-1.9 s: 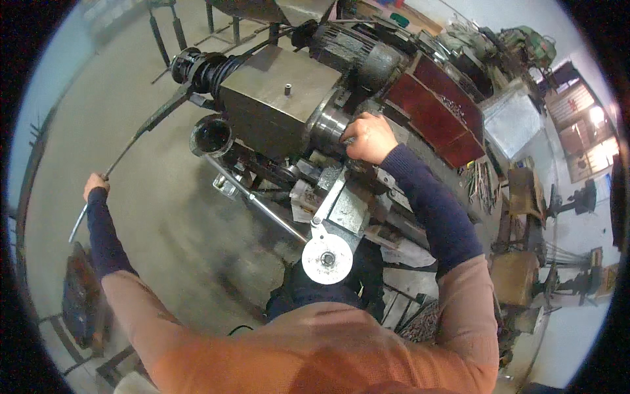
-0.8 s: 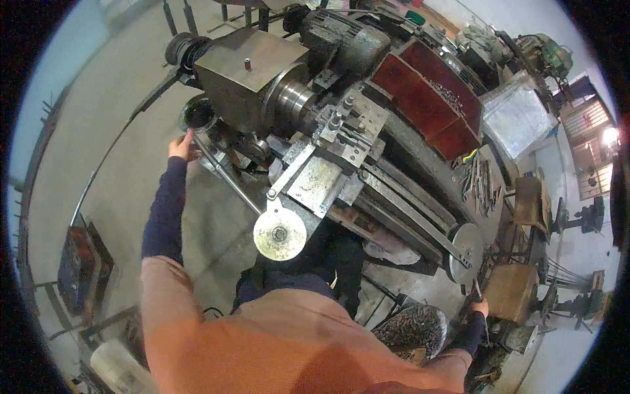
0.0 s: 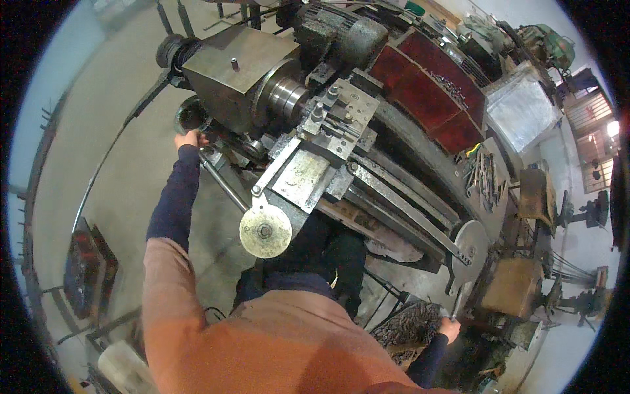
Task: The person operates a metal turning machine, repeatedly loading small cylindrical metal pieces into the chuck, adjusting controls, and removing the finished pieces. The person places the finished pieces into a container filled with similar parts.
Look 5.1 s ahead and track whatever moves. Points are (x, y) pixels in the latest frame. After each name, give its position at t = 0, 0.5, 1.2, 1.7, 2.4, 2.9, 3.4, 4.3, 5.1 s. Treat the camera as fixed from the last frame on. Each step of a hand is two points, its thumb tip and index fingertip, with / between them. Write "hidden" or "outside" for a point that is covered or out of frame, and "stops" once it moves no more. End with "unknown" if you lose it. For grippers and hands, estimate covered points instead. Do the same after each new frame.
small hollow metal cylinder: hidden hidden hidden hidden (301, 121) (319, 192) (321, 198) (320, 205) (322, 217)
long curved steel lever: (112, 146) (112, 146) (112, 146) (112, 146) (140, 146) stops
steel feed lever with gray disc: (458, 300) (483, 286) (480, 297) stops
left hand: (196, 130)/(194, 133) (194, 130)/(194, 135) (212, 163)/(206, 160) (141, 130)/(137, 124) (141, 178)/(129, 171) (306, 181)/(302, 204) (311, 186)/(309, 211) (313, 196)/(310, 218) (310, 210)/(316, 225)
right hand: (446, 317)/(451, 321) (480, 293)/(489, 293) (452, 289)/(459, 283) (325, 123)/(324, 102) (308, 129)/(304, 116) (327, 233)/(320, 202) (332, 243)/(321, 207) (334, 255)/(319, 217) (331, 255)/(322, 229)

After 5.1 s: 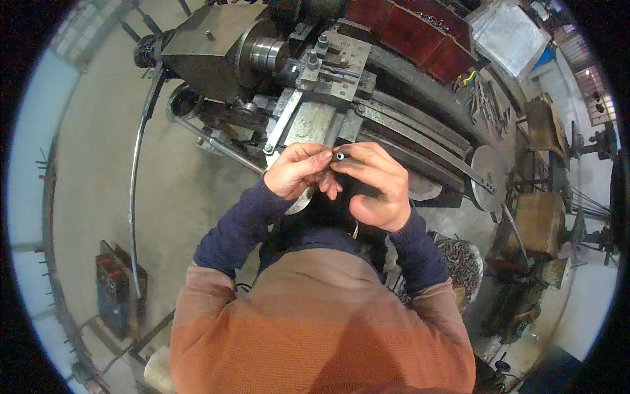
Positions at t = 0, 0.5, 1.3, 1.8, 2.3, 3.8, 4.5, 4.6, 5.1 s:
small hollow metal cylinder: (340, 156) (341, 151) (345, 155) (436, 62) hidden hidden hidden hidden hidden
small hollow metal cylinder: (210, 35) (210, 35) (210, 35) (210, 35) (211, 36) (318, 124) (293, 63) (292, 58) (305, 61)
long curved steel lever: (137, 146) (137, 146) (137, 146) (137, 146) (137, 146) (137, 146) (139, 159) (138, 163) (117, 141)
left hand: (326, 152)/(335, 167) (330, 147)/(342, 166) (339, 159)/(341, 170) (234, 128)/(237, 120) (213, 39)/(203, 28) (170, 156)/(168, 141) (147, 205)/(139, 207) (145, 207)/(138, 207) (104, 181)/(104, 178)
right hand: (357, 192)/(342, 165) (355, 187)/(346, 160) (357, 190)/(349, 162) (441, 84)/(439, 67) (411, 118)/(406, 95) (346, 152)/(320, 137) (301, 67)/(295, 60) (298, 67)/(294, 60) (308, 59)/(304, 54)

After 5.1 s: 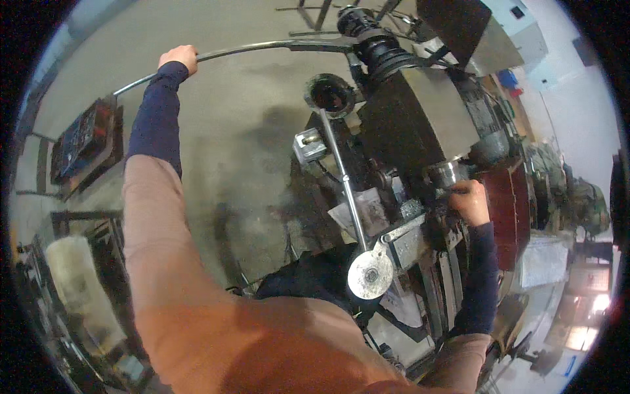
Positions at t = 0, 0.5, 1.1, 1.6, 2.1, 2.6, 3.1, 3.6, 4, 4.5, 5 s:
long curved steel lever: (241, 47) (243, 60) (243, 60) (243, 60) (243, 60) (243, 60) (243, 60) (243, 60) (243, 60) (243, 60) (254, 69)
steel feed lever with gray disc: (448, 377) (448, 377) (448, 377) (438, 367) (417, 374) (421, 370) (438, 371) stops
left hand: (189, 62)/(191, 58) (268, 97)/(268, 91) (284, 125)/(284, 111) (324, 118)/(319, 120) (315, 119)/(310, 117) (313, 116)/(307, 113) (319, 117)/(313, 117) (308, 134)/(297, 129) (305, 135)/(297, 131) (293, 130)/(291, 119) (214, 84)/(201, 82)
right hand: (453, 196)/(452, 187) (453, 197)/(455, 186) (452, 347)/(457, 341) (428, 376)/(432, 377) (393, 390)/outside (396, 383)/(397, 388) (430, 378)/(437, 381) (395, 366)/(401, 364) (436, 350)/(444, 344) (474, 245)/(484, 231) (441, 191)/(444, 184)

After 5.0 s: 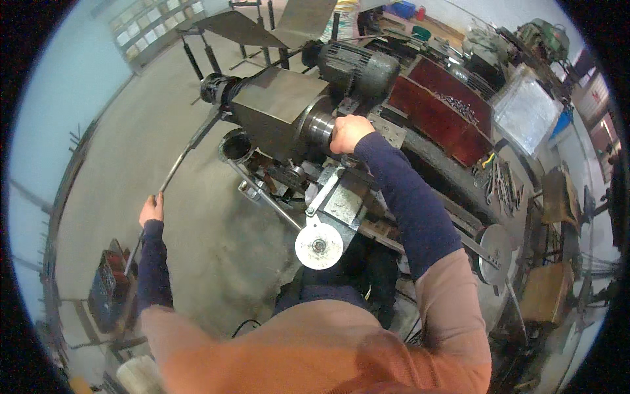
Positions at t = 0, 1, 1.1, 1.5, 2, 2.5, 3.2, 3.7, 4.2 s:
long curved steel lever: (174, 168) (194, 172) stops
left hand: (160, 194)/(155, 197) (364, 213)/(369, 224) (364, 215)/(373, 228) (373, 213)/(379, 226) (369, 224)/(373, 232) (283, 195)/(288, 198) (281, 175)/(276, 170) (277, 168)/(274, 162) (274, 169)/(272, 164)
right hand: (339, 144)/(342, 137) (380, 246)/(375, 224) (382, 249)/(377, 226) (380, 247)/(377, 227) (387, 250)/(383, 225) (453, 144)/(460, 111) (428, 321)/(439, 314) (438, 364)/(444, 367) (434, 366)/(439, 367)

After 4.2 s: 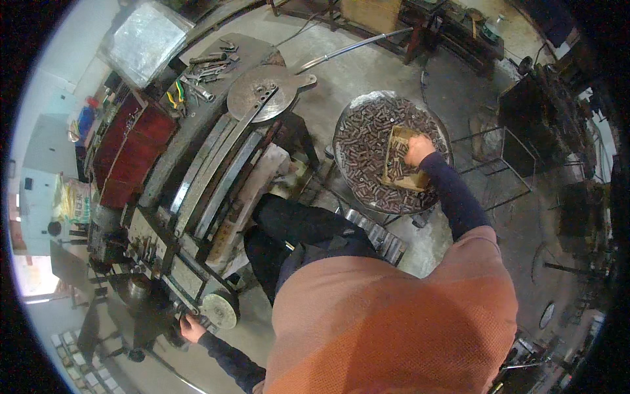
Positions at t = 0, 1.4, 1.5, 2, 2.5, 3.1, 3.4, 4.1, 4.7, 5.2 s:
small hollow metal cylinder: hidden (192, 266) (189, 269) (146, 273) (149, 266) (147, 266) hidden hidden hidden hidden
long curved steel lever: (187, 381) (187, 381) (187, 381) (187, 381) (197, 381) (196, 393) outside stops
steel feed lever with gray disc: (328, 56) (328, 56) (328, 56) (328, 56) (328, 56) (328, 56) (328, 56) (335, 56) (339, 82) (336, 65)
metal tool carriage with clamp bolts: (148, 246) (148, 246) (148, 246) hidden hidden hidden hidden (175, 209) (158, 232) (157, 234)
left hand: (185, 314)/(182, 314) (187, 269)/(201, 264) (186, 272)/(200, 272) (171, 350)/(159, 349) (233, 391)/outside outside (195, 377)/(192, 378) (202, 345)/(201, 347) (194, 329)/(195, 329) (192, 340)/(195, 338)
right hand: (409, 156)/(413, 149) (220, 270)/(192, 273) (214, 270)/(193, 278) (150, 270)/(143, 271) (153, 262)/(149, 262) (152, 267)/(148, 266) (147, 268)/(137, 272) (354, 59)/(349, 48) (367, 92)/(370, 83) (357, 64)/(365, 57)

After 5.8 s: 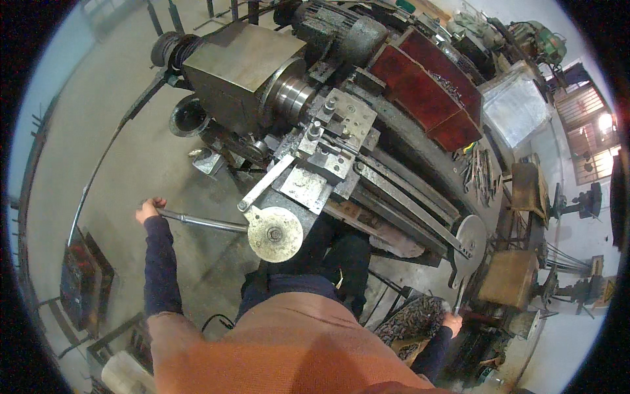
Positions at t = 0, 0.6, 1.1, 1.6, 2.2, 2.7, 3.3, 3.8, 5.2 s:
small hollow metal cylinder: hidden hidden hidden hidden hidden (321, 107) (348, 226) (341, 227) hidden
long curved steel lever: (107, 149) (107, 149) (107, 149) (107, 149) (113, 136) (134, 150) (132, 169) (132, 169) hidden
steel feed lever with gray disc: (460, 296) (465, 290) (484, 284) (484, 287) (484, 287) (484, 287) (484, 287) (484, 287) hidden
metal tool carriage with clamp bolts: (336, 137) (324, 131) (339, 137) stops
left hand: (150, 200)/(151, 200) (146, 200)/(146, 204) (195, 156)/(190, 147) (205, 160)/(201, 156) (95, 157)/(91, 155) (140, 200)/(129, 196) (339, 235)/(351, 218) (337, 240)/(345, 225) (223, 70)/(220, 50)
right hand: (448, 313)/(454, 317) (453, 303)/(462, 305) (473, 293)/(487, 289) (465, 291)/(472, 286) (307, 106)/(307, 101) (335, 126)/(325, 111) (370, 264)/(345, 233) (368, 267)/(339, 236) (406, 279)/(404, 263)

